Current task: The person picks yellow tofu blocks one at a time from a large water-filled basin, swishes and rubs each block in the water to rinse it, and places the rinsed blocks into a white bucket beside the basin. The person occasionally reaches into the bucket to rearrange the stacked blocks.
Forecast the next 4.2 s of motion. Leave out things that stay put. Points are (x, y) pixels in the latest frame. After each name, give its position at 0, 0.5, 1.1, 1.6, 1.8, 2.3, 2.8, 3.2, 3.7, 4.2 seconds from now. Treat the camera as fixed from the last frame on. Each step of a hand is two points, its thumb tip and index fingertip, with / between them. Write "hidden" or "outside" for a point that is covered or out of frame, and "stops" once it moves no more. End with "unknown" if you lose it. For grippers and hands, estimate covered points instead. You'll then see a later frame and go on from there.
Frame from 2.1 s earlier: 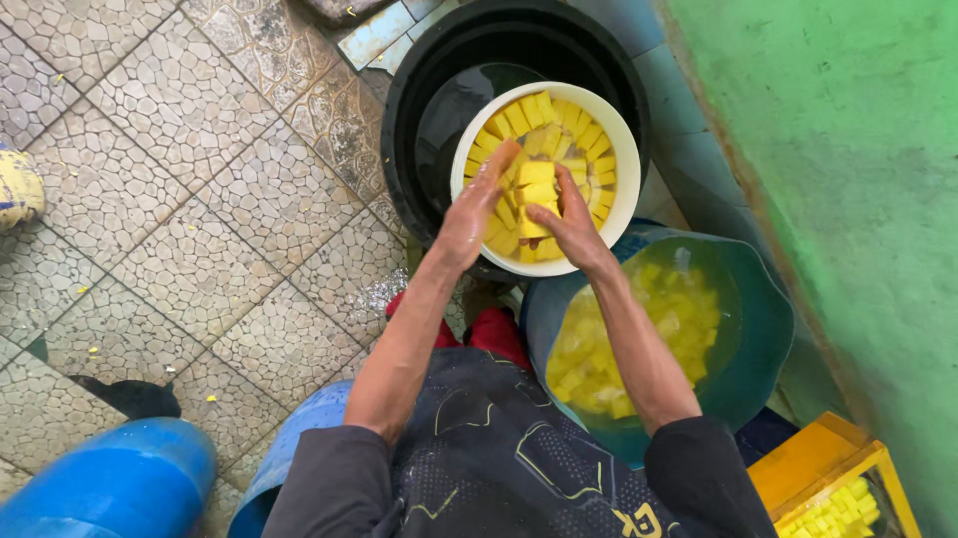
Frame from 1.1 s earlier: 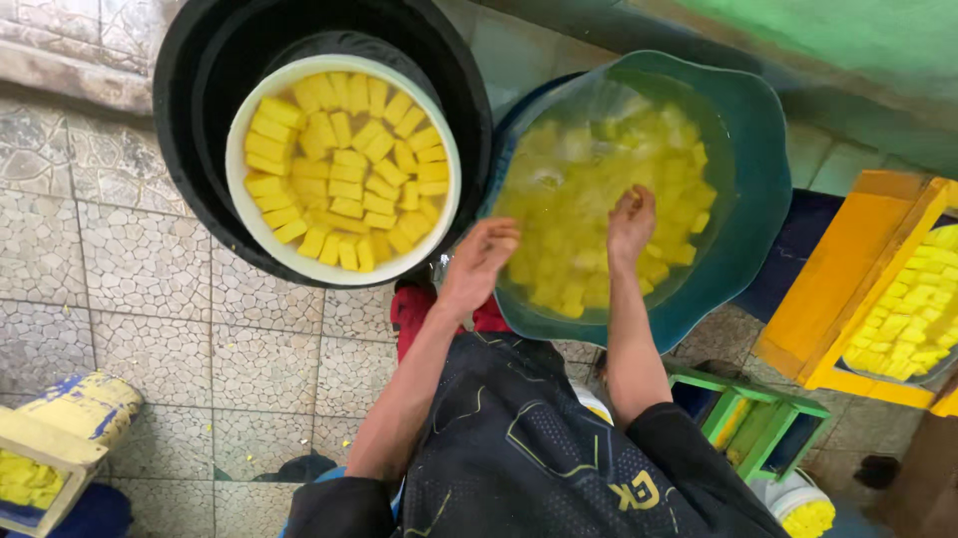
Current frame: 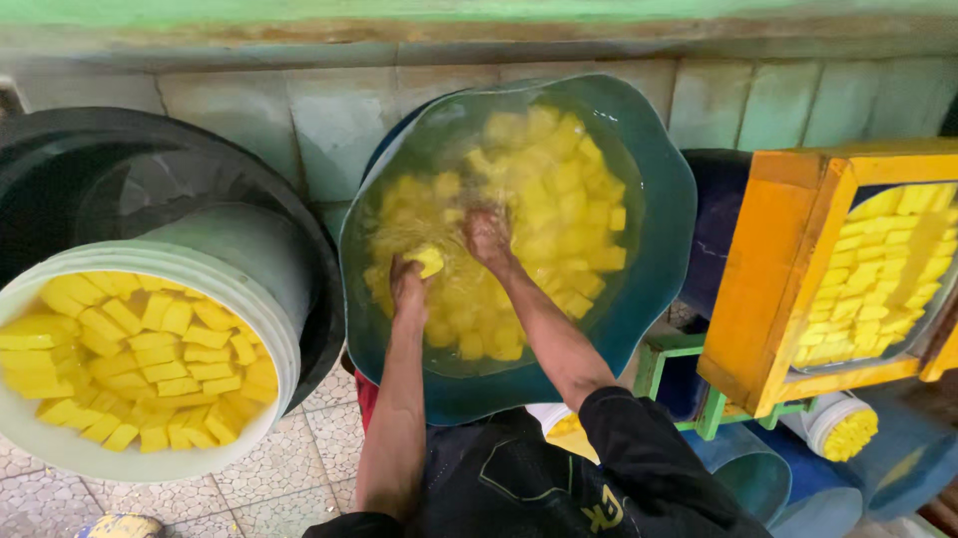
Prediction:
yellow tofu block: (427, 262) (460, 262) (455, 268) (442, 286) (432, 286) (418, 279) (381, 281) (363, 267) (158, 391) hidden
yellow tofu block with a white end: hidden hidden (560, 216) (546, 232) (522, 248) (440, 288) (402, 298) (374, 319) (191, 384) hidden
left hand: (422, 245)/(414, 224) (450, 226)/(472, 221) (449, 235)/(463, 228) (437, 257)/(447, 244) (425, 252)/(433, 241) (407, 240)/(425, 241) (362, 256)/(385, 250) (325, 267)/(350, 244) (97, 430)/(136, 343) (50, 514)/(60, 469)
right hand: (445, 215)/(454, 188) (568, 188)/(582, 175) (550, 211)/(559, 194) (558, 207)/(539, 192) (530, 227)/(520, 204) (435, 296)/(439, 265) (402, 338)/(400, 292) (381, 353)/(351, 312) (164, 414)/(152, 353) (259, 376)/(250, 326)

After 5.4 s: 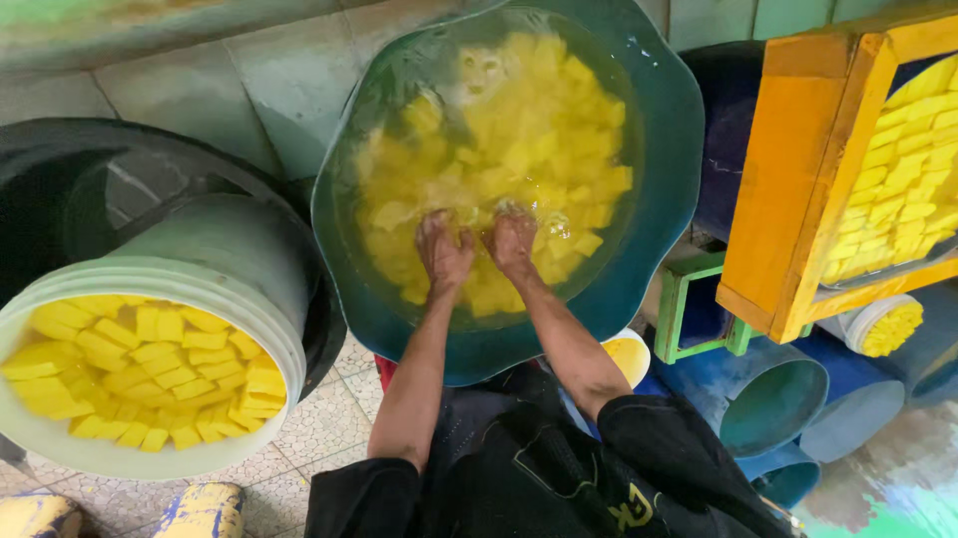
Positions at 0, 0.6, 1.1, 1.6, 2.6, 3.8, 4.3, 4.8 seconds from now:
stack of yellow tofu blocks: hidden (490, 222) (482, 208) (486, 191) (442, 187) (268, 323) (257, 406) (158, 346)
yellow tofu block: hidden hidden hidden hidden (564, 131) (286, 375) hidden hidden
left hand: (474, 204)/(450, 180) (496, 184)/(496, 175) (482, 167)/(487, 167) (474, 137)/(491, 134) (437, 168)/(431, 130) (200, 313)/(237, 288) (139, 370)/(256, 304) (66, 394)/(118, 339)
right hand: (468, 211)/(490, 183) (517, 190)/(544, 158) (518, 124)/(569, 100) (550, 109)/(553, 97) (563, 117)/(557, 100) (297, 401)/(307, 331) (251, 482)/(174, 428) (158, 390)/(130, 314)

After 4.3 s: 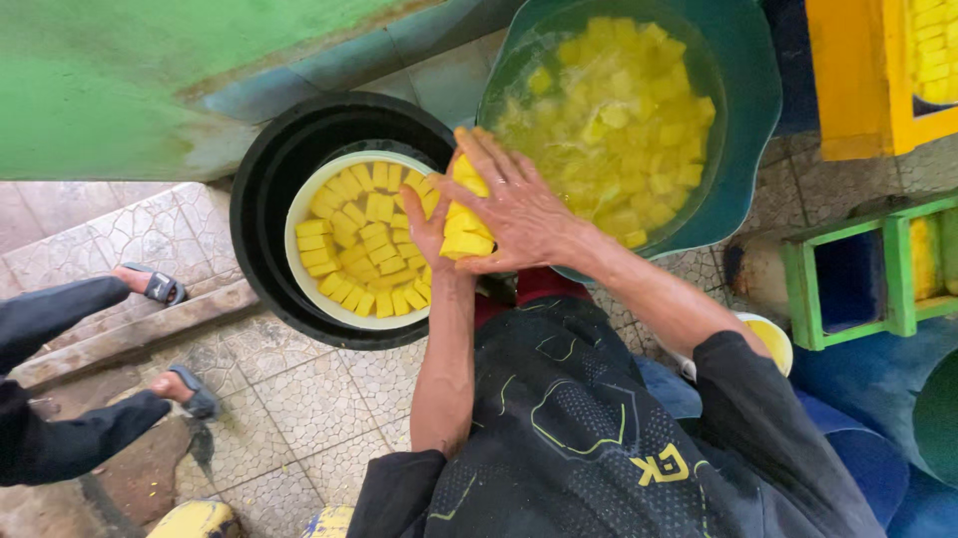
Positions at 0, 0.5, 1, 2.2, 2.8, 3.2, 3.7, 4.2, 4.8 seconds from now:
stack of yellow tofu blocks: (467, 209) (388, 223) hidden hidden hidden hidden hidden hidden hidden
stack of yellow tofu blocks: hidden hidden hidden hidden hidden hidden (599, 141) (601, 138) (573, 138)
left hand: (400, 191)/(463, 154) (342, 242)/(363, 226) (426, 222)/(397, 197) (581, 168)/(565, 156) (601, 163)/(588, 153) (629, 146)/(615, 141) (603, 109)/(608, 112) (601, 111)/(607, 112) (566, 104)/(577, 106)
right hand: (463, 263)/(438, 178) (390, 245)/(371, 208) (411, 220)/(405, 207) (614, 154)/(647, 130) (674, 143)/(716, 123) (661, 149)/(701, 139) (678, 82)/(716, 65) (697, 96)/(702, 99) (598, 101)/(611, 87)

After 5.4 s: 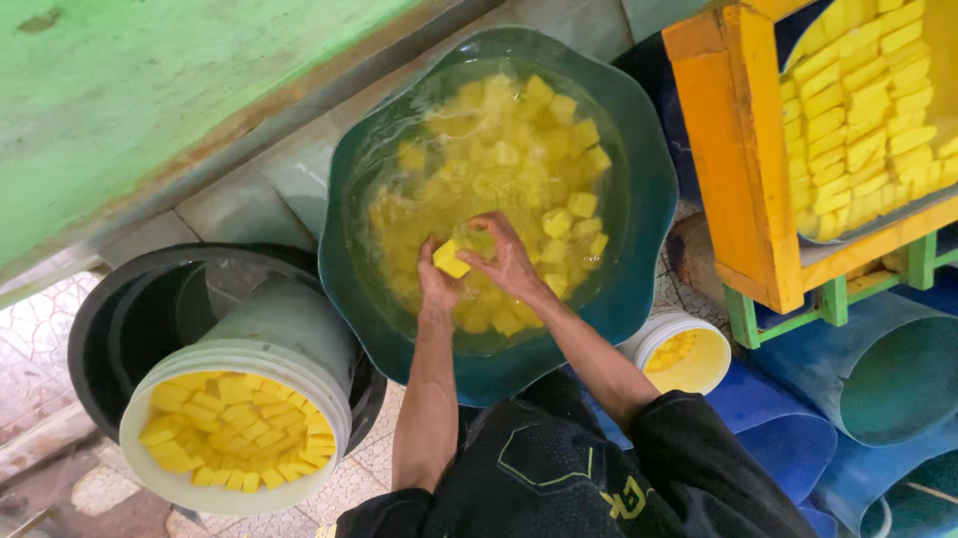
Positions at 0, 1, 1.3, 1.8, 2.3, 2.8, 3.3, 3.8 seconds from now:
stack of yellow tofu blocks: (452, 259) (451, 275) (461, 280) (451, 275) (401, 283) (283, 409) (167, 386) (211, 376)
yellow tofu block: hidden hidden hidden hidden (476, 224) (316, 392) hidden hidden
left hand: (431, 213)/(448, 207) (444, 247)/(459, 233) (453, 248)/(468, 237) (444, 250)/(454, 231) (375, 256)/(394, 228) (227, 387)/(257, 346) (159, 516)/(166, 464) (236, 433)/(244, 393)
right hand: (454, 225)/(473, 194) (546, 115)/(563, 77) (556, 124)/(574, 83) (532, 142)/(554, 113) (471, 215)/(471, 187) (321, 386)/(336, 300) (150, 372)/(200, 311) (293, 354)/(277, 323)

